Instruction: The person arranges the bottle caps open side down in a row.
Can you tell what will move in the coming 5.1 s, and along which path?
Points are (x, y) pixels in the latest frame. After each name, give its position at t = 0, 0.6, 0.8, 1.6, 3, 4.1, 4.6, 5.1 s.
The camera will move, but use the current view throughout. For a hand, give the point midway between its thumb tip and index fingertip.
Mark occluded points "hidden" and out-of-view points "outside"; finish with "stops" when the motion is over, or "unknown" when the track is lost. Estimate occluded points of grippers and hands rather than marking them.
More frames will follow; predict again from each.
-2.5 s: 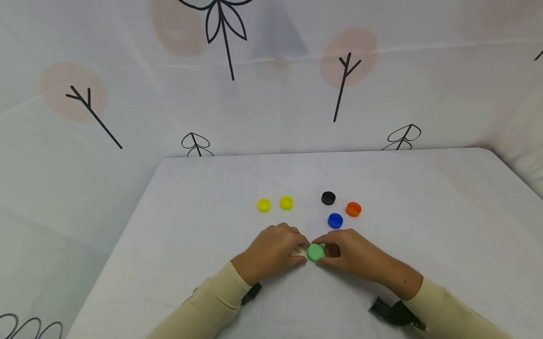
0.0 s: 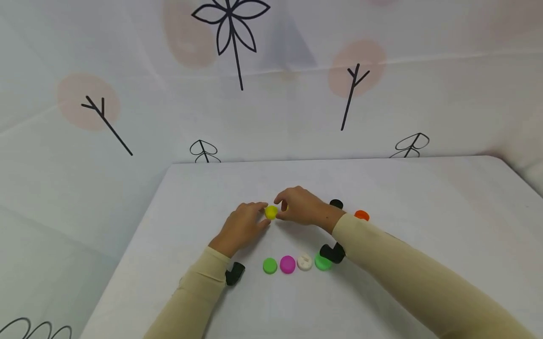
yellow bottle cap: (271, 213) (270, 214) (270, 213) (269, 200) (292, 197) (338, 222) (338, 235) (339, 244)
left hand: (276, 215) (275, 217) (275, 217) (274, 201) (298, 199) (342, 224) (344, 237) (344, 246)
right hand: (283, 212) (280, 215) (279, 215) (278, 203) (303, 197) (346, 226) (348, 239) (349, 250)

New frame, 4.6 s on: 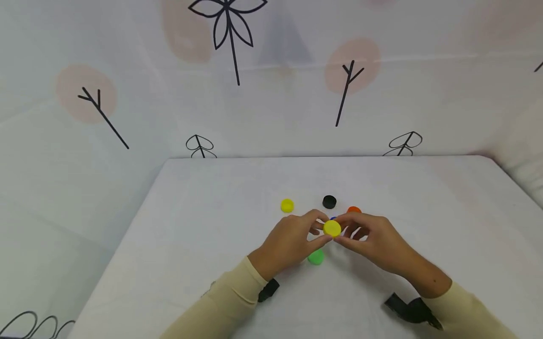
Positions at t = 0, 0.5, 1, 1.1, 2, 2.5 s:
yellow bottle cap: (332, 229) (332, 239) (332, 246) (332, 247) stops
left hand: (338, 233) (337, 242) (337, 248) (336, 249) (336, 252) (336, 253)
right hand: (342, 234) (343, 246) (343, 252) stops

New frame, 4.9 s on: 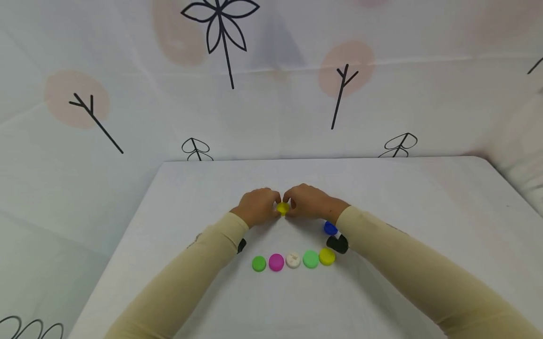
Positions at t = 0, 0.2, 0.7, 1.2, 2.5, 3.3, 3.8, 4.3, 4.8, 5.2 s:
yellow bottle cap: (283, 208) (282, 208) (284, 203) (284, 197) (290, 182) (336, 212) (350, 229) (348, 242) (346, 248) (344, 252)
left hand: (287, 209) (287, 210) (288, 207) (289, 199) (295, 185) (341, 216) (357, 232) (354, 244) (350, 251) (349, 254)
right hand: (292, 211) (292, 211) (293, 207) (293, 199) (300, 179) (345, 215) (358, 233) (355, 248) (353, 255) (352, 256)

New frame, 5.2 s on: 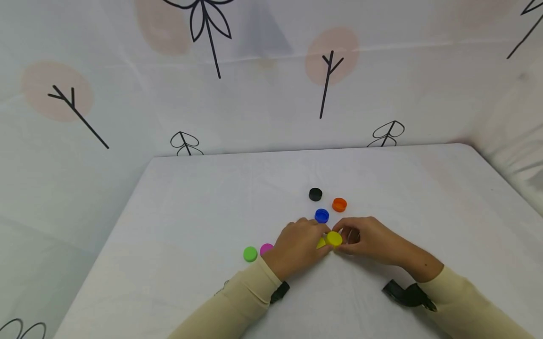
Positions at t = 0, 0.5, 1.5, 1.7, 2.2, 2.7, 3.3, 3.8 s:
left hand: (339, 242) (338, 243) (337, 245) (337, 244) (331, 221) (329, 223) stops
right hand: (342, 243) (341, 245) (343, 246) (342, 246) (341, 223) (335, 219) (336, 226) (334, 224)

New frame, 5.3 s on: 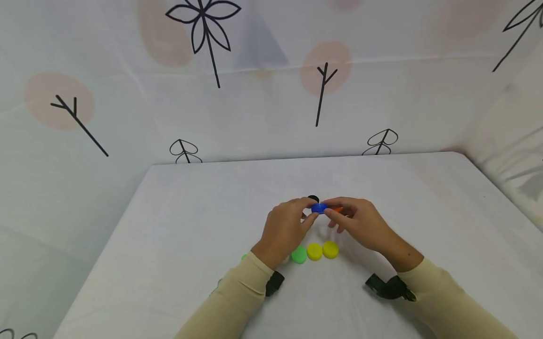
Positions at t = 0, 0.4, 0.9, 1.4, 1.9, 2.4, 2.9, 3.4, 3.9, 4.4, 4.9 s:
blue bottle cap: (319, 208) (319, 207) (321, 206) (325, 206) (335, 209) (347, 226) (345, 241) (345, 243) stops
left hand: (326, 211) (326, 207) (328, 210) (332, 208) (340, 212) (351, 230) (350, 244) (349, 248) (351, 251) (350, 253) (349, 243)
right hand: (331, 211) (332, 208) (333, 207) (335, 210) (344, 214) (355, 232) (354, 245) (353, 247) (354, 248) (355, 249) (359, 246)

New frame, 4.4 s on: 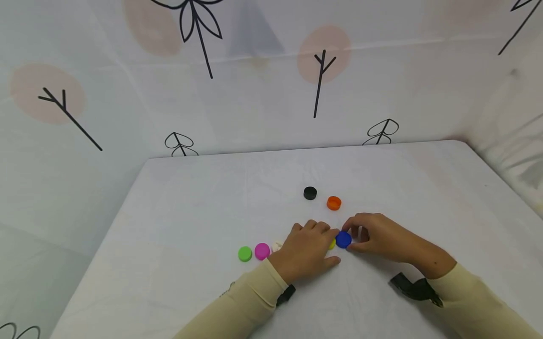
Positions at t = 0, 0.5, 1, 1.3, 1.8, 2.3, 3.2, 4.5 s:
orange bottle cap: (333, 202) (333, 202) (333, 202) (333, 202) (334, 203) (335, 203) (333, 193) (347, 196)
left hand: (347, 247) (346, 237) (328, 211) (335, 208) (335, 205) (336, 206) (338, 199) (352, 200)
right hand: (353, 243) (357, 240) (355, 208) (349, 205) (343, 206) (343, 207) (342, 196) (358, 198)

